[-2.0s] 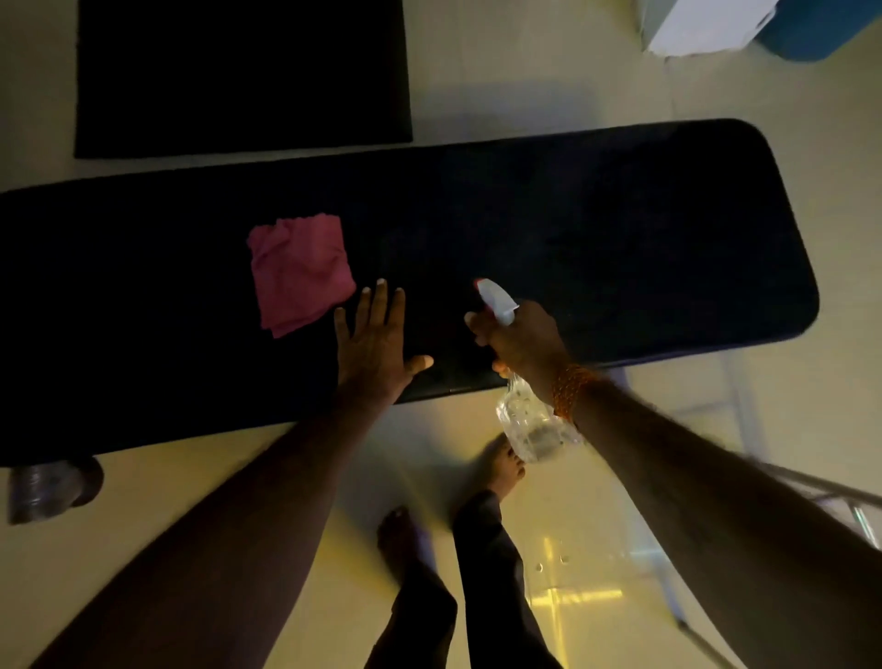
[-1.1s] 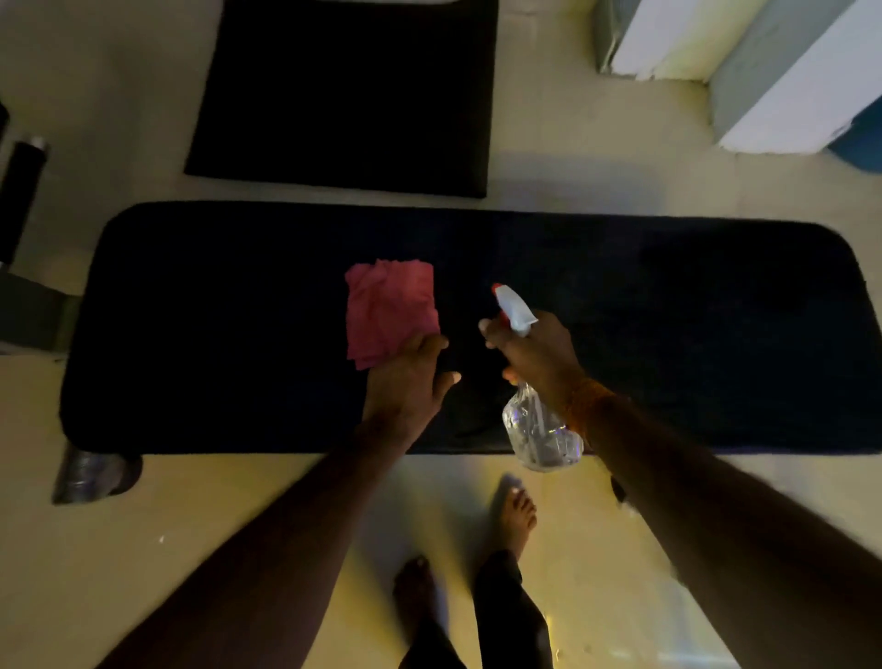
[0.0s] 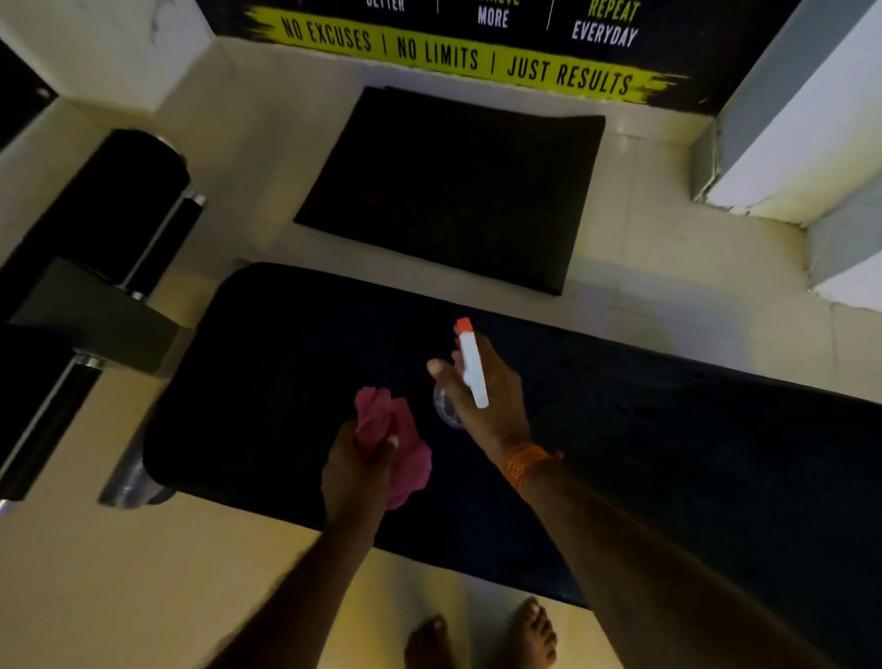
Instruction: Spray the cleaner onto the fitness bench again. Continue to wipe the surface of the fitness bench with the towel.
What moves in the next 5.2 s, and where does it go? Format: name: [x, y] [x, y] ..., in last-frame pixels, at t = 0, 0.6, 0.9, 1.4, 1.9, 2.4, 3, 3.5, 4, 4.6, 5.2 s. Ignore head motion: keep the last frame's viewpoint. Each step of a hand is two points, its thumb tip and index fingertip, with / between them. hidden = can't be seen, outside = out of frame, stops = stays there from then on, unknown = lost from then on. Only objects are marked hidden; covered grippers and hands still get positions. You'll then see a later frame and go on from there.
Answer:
clear spray bottle: [463, 383] [447, 395] stops
pink towel: [393, 444] [511, 505] [642, 500] [861, 488] outside outside outside outside outside outside outside
left hand: [395, 436]/[376, 424] [515, 480]/[502, 456] [618, 474]/[609, 464] [833, 473]/[820, 457] [843, 524]/[868, 418] [876, 537]/[865, 417] [871, 537]/[865, 419] [867, 566]/outside [876, 623]/outside [861, 647]/outside [828, 566]/[842, 476]
right hand: [431, 364]/[447, 337] [561, 462]/[535, 487] [689, 476]/[681, 465] outside [869, 476]/outside outside outside outside outside outside [862, 550]/outside

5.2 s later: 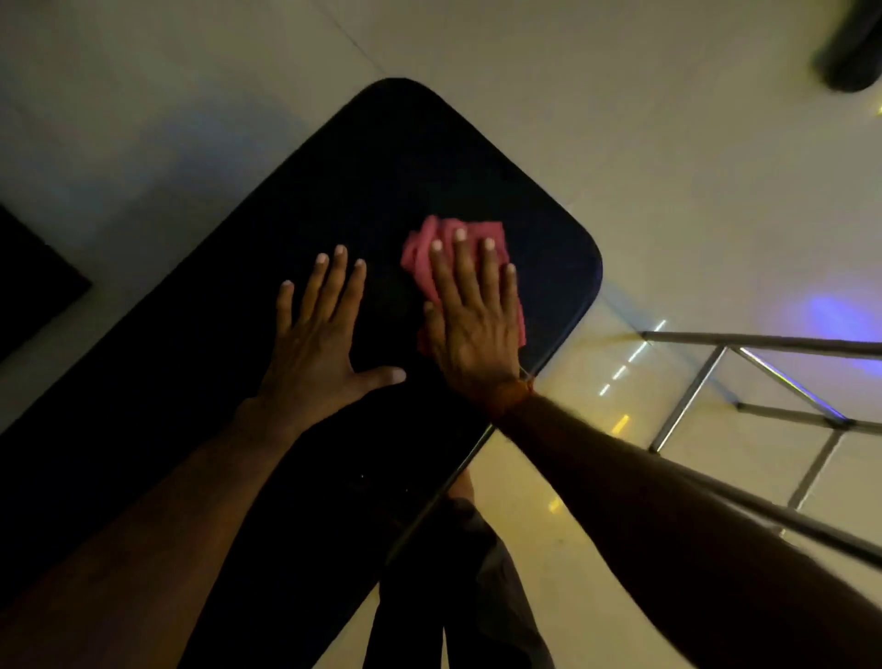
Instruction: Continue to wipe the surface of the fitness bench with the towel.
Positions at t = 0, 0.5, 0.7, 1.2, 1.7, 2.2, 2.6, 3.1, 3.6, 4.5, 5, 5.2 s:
pink towel: [462, 279] [361, 202] [301, 238] [276, 221] [348, 362] [406, 421] [310, 492] [236, 376] [123, 427] [34, 431] [22, 484] outside
left hand: [412, 370]/[357, 260] [348, 356]/[250, 263] [330, 353]/[211, 273] [314, 405]/[178, 328] [351, 474]/[235, 375] [354, 533]/[271, 446] [249, 540]/[196, 481] [157, 515]/[101, 470] [143, 503]/[30, 478] [183, 579]/[24, 571] [191, 630]/[33, 629] [190, 638]/[27, 635]
right hand: [432, 301]/[444, 249] [354, 206]/[346, 150] [293, 262]/[262, 213] [271, 242]/[244, 189] [373, 383]/[328, 337] [400, 460]/[401, 405] [326, 542]/[301, 487] [246, 405]/[232, 340] [169, 449]/[102, 411] [55, 478]/[16, 425] [69, 495]/outside [20, 551]/outside

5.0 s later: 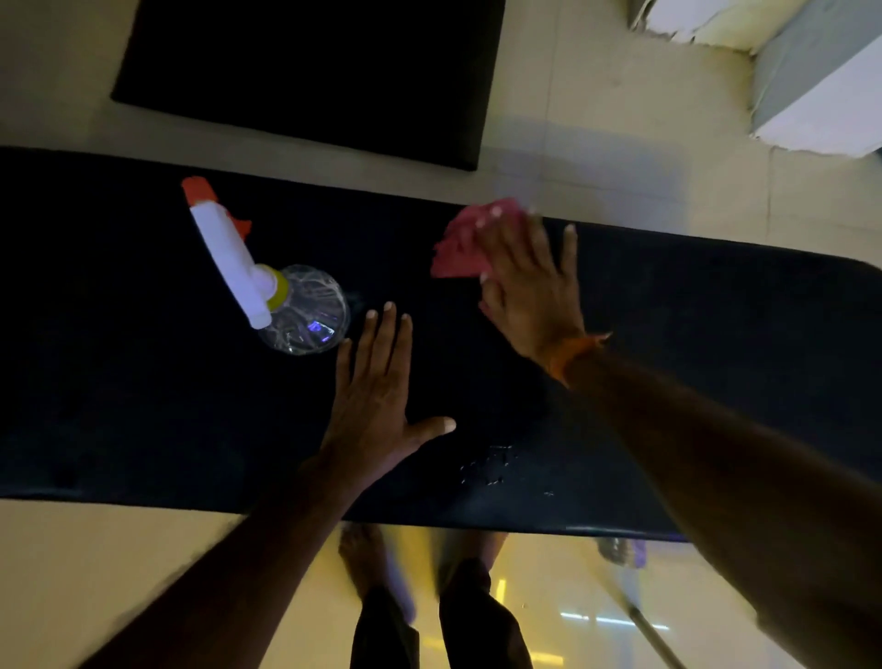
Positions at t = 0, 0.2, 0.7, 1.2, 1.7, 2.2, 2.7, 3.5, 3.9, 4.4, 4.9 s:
pink towel: [482, 244] [472, 243] [440, 302] [437, 350] [402, 436] [482, 445] [485, 445] [522, 394] [553, 419] [461, 455] [377, 400]
left hand: [459, 418]/[400, 315] [449, 422]/[397, 314] [415, 458]/[371, 348] [368, 469]/[335, 367] [324, 444]/[325, 383] [357, 468]/[339, 399] [430, 453]/[414, 380] [459, 442]/[440, 351] [419, 459]/[411, 388] [341, 471]/[332, 406] [304, 450]/[301, 392]
right hand: [490, 274]/[492, 221] [448, 273]/[460, 222] [447, 337]/[440, 284] [424, 376]/[444, 329] [395, 477]/[406, 423] [462, 475]/[494, 431] [483, 484]/[499, 431] [529, 428]/[538, 379] [557, 451]/[573, 403] [432, 490]/[458, 441] [383, 427]/[393, 375]

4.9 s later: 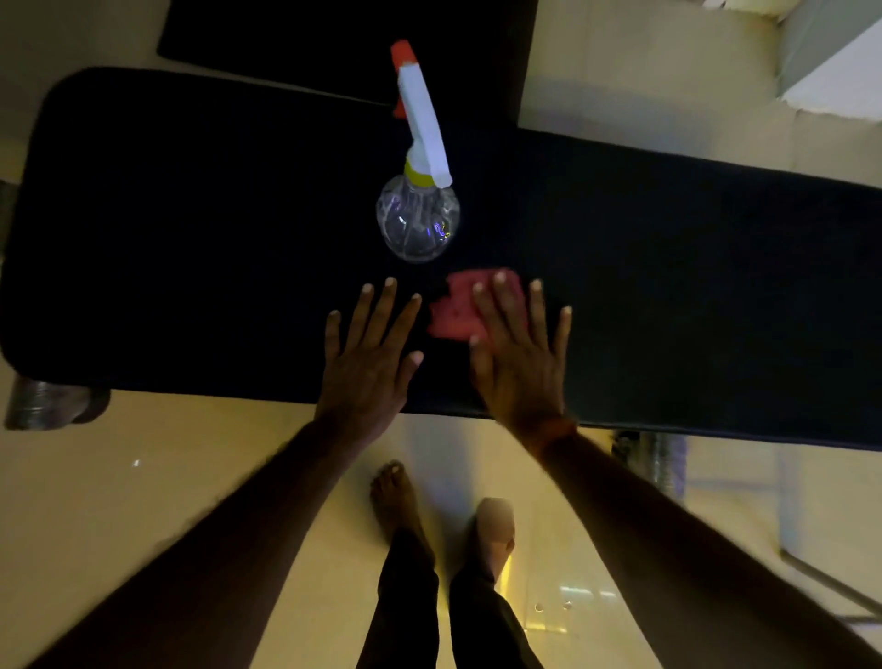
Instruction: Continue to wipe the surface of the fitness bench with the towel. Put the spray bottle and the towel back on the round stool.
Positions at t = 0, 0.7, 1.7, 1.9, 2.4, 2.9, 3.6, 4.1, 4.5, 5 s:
clear spray bottle: [420, 190] [420, 190] [420, 190] [420, 190] [420, 190] [455, 165] hidden hidden hidden hidden
pink towel: [477, 306] [509, 244] [456, 315] [429, 338] [454, 340] [577, 271] hidden hidden hidden hidden
left hand: [415, 349]/[408, 299] [452, 349]/[430, 281] [399, 339]/[377, 293] [366, 337]/[361, 294] [425, 279]/[355, 225] [489, 148]/[473, 159] unknown
right hand: [483, 331]/[492, 283] [512, 262]/[520, 216] [469, 347]/[463, 298] [417, 379]/[426, 326] [455, 378]/[457, 326] [586, 315]/[598, 256] unknown

